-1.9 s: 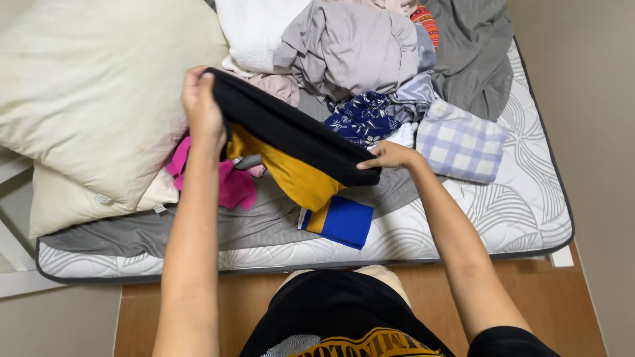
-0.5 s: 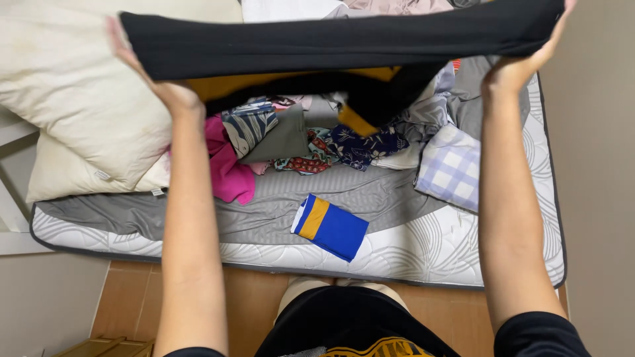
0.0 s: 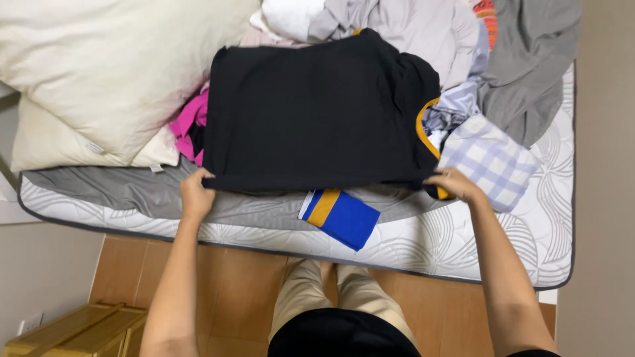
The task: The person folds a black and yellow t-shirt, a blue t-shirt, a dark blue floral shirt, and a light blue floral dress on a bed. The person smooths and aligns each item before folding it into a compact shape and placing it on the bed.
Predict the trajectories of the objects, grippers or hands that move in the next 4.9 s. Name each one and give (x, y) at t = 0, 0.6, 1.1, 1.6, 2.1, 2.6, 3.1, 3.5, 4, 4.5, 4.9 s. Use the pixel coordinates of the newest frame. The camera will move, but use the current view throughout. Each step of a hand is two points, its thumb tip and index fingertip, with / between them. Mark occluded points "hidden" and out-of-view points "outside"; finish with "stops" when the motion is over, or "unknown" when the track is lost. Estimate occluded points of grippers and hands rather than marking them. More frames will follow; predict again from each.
black and yellow t-shirt: (317, 117) (308, 129) (296, 127) (305, 148) (293, 150) (302, 143) (302, 141) (298, 144) (316, 142) (320, 142) (322, 150)
left hand: (207, 183)/(210, 174) (215, 149)/(206, 145) (211, 164)/(207, 171) (200, 194)/(196, 201) (314, 175)/(313, 165) (381, 154)/(378, 164) (362, 156)/(364, 158) (356, 165)/(352, 168) (312, 160)/(309, 147) (300, 139)/(302, 130) (259, 117)/(256, 104)
right hand: (427, 181)/(425, 181) (433, 153)/(443, 141) (414, 180)/(420, 182) (424, 198)/(434, 196) (399, 156)/(403, 157) (406, 161)/(406, 159) (392, 178)/(387, 169) (405, 150)/(405, 148) (384, 131)/(395, 123) (422, 105)/(421, 105) (406, 130)/(416, 114)

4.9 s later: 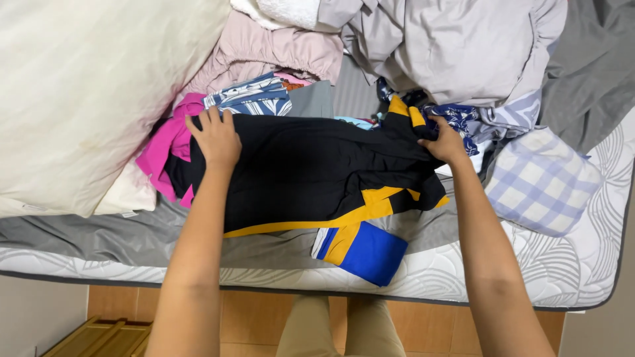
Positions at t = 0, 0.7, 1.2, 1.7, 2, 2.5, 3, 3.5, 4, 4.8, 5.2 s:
black and yellow t-shirt: (316, 171) (314, 190) (315, 196) (309, 198) (302, 200) (302, 196) (305, 194) (307, 198) (306, 193) (318, 189) (320, 186)
left hand: (231, 133)/(226, 114) (181, 205)/(172, 195) (228, 183)/(204, 193) (193, 186)/(179, 177) (201, 179)/(190, 174) (191, 189)/(178, 187) (328, 207)/(331, 196) (368, 201)/(368, 186) (348, 207)/(349, 182) (346, 205)/(347, 180) (382, 210)/(369, 197)
right hand: (420, 139)/(433, 117) (458, 174)/(450, 168) (418, 166)/(433, 168) (437, 168)/(450, 159) (315, 218)/(314, 203) (329, 205)/(324, 198) (415, 215)/(426, 199) (442, 183)/(440, 174) (430, 179)/(430, 169) (458, 150)/(467, 126) (434, 194)/(446, 184)

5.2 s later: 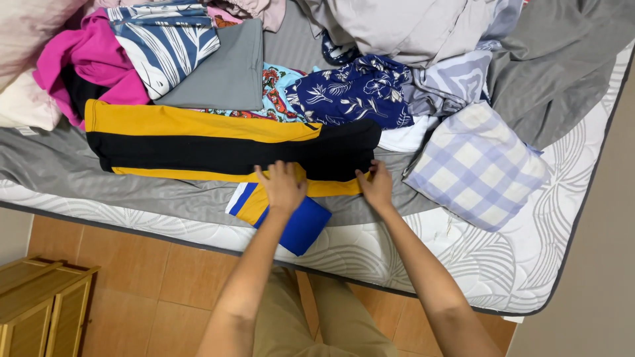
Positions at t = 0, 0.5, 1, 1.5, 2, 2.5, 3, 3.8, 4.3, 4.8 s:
black and yellow t-shirt: (236, 147) (238, 146) (237, 141) (242, 144) (235, 157) (238, 155) (222, 147) (233, 153) (271, 158) (312, 155)
left hand: (301, 181)/(289, 166) (331, 181)/(324, 165) (304, 173)/(301, 163) (253, 162)/(246, 134) (151, 168)/(125, 162) (122, 161)/(111, 159) (100, 162)/(99, 157) (139, 168)/(121, 140) (246, 153)/(245, 157) (267, 154)/(245, 146)
right hand: (358, 171)/(372, 162) (372, 171)/(368, 146) (360, 180)/(359, 169) (366, 139)/(372, 142) (293, 167)/(294, 163) (197, 188)/(182, 165) (180, 174)/(156, 141) (141, 146)/(148, 138) (293, 155)/(294, 150) (374, 168)/(377, 161)

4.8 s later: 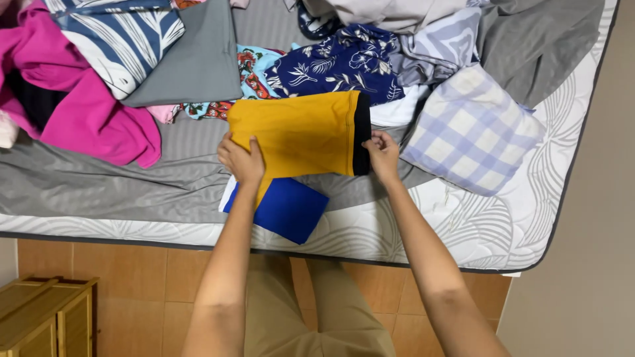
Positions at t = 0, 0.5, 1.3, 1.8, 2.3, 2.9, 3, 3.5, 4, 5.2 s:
black and yellow t-shirt: (300, 134) (296, 140) (290, 136) (299, 135) (300, 134) (310, 135) (303, 137) (312, 134) (322, 139) (376, 153)
left hand: (253, 137)/(228, 132) (254, 148)/(246, 120) (222, 134)/(231, 122) (249, 128)/(248, 128) (238, 118)/(234, 119) (305, 145)/(294, 127) (298, 140)/(279, 122) (302, 144)/(293, 123) (316, 155)/(302, 126) (361, 133)/(374, 140)
right hand: (366, 141)/(368, 133) (305, 153)/(317, 136) (229, 195)/(232, 148) (247, 174)/(251, 152) (254, 160)/(254, 144) (329, 150)/(335, 145) (321, 153)/(328, 148) (331, 145)/(337, 134) (315, 123)/(331, 146) (399, 155)/(387, 138)

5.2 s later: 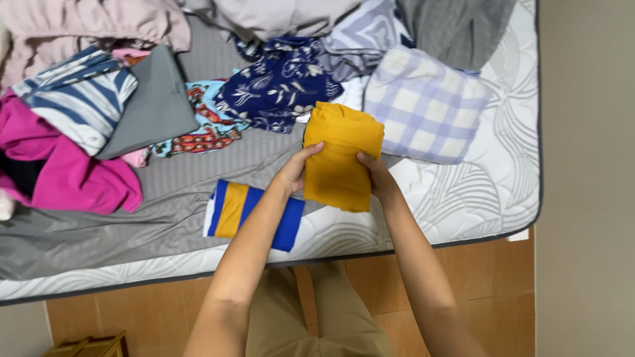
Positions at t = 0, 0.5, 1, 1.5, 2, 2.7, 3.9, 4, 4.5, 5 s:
black and yellow t-shirt: (340, 157) (441, 97) (403, 103) (423, 103) stops
blue t-shirt with yellow and white panels: (250, 214) (250, 214) (250, 214) (250, 214) (242, 216) (224, 201) (201, 195) (200, 204) (193, 284) outside
left hand: (319, 142)/(337, 146) (372, 79)/(370, 73) (376, 138)/(391, 118) (319, 155)/(320, 134) (207, 213)/(208, 208) (229, 202)/(231, 201) (179, 180)/(153, 168) (234, 186)/(217, 167) (208, 181)/(204, 164) (195, 265)/(169, 251)
right hand: (359, 153)/(349, 141) (451, 113)/(445, 99) (404, 111)/(420, 88) (402, 142)/(432, 125) (249, 207)/(242, 198) (259, 169)/(250, 171) (298, 148)/(288, 146) (283, 152)/(269, 149) (271, 175)/(270, 154) (229, 257)/(234, 243)

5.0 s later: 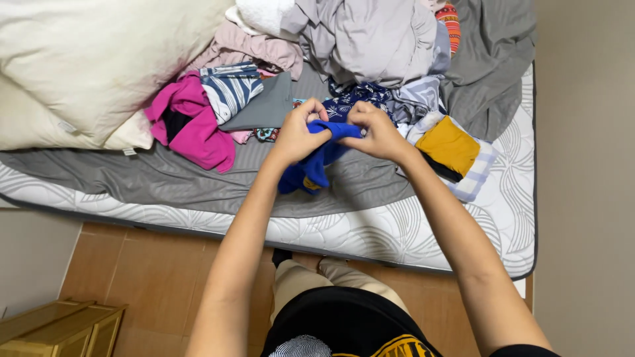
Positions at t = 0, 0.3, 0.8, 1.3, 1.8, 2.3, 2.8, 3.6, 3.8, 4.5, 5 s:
blue t-shirt with yellow and white panels: (317, 154) (341, 140) (339, 158) (325, 152) (304, 173) (318, 172) (333, 156) (359, 141) (441, 77) (299, 114) (297, 118)
left hand: (333, 133)/(324, 121) (328, 141)/(329, 130) (352, 126)/(355, 92) (308, 98)/(324, 80) (312, 109)/(321, 93) (279, 117)/(281, 110) (242, 90)/(241, 82) (258, 124)/(258, 118) (300, 105)/(308, 95) (233, 161)/(236, 169) (245, 183)/(242, 184)
right hand: (344, 142)/(352, 131) (362, 104)/(378, 100) (355, 103)/(342, 96) (347, 101)/(347, 98) (338, 117)/(339, 108) (382, 118)/(388, 125) (452, 124)/(449, 114) (476, 108)/(464, 109) outside/(504, 5) (283, 120)/(284, 111) (344, 168)/(348, 171)

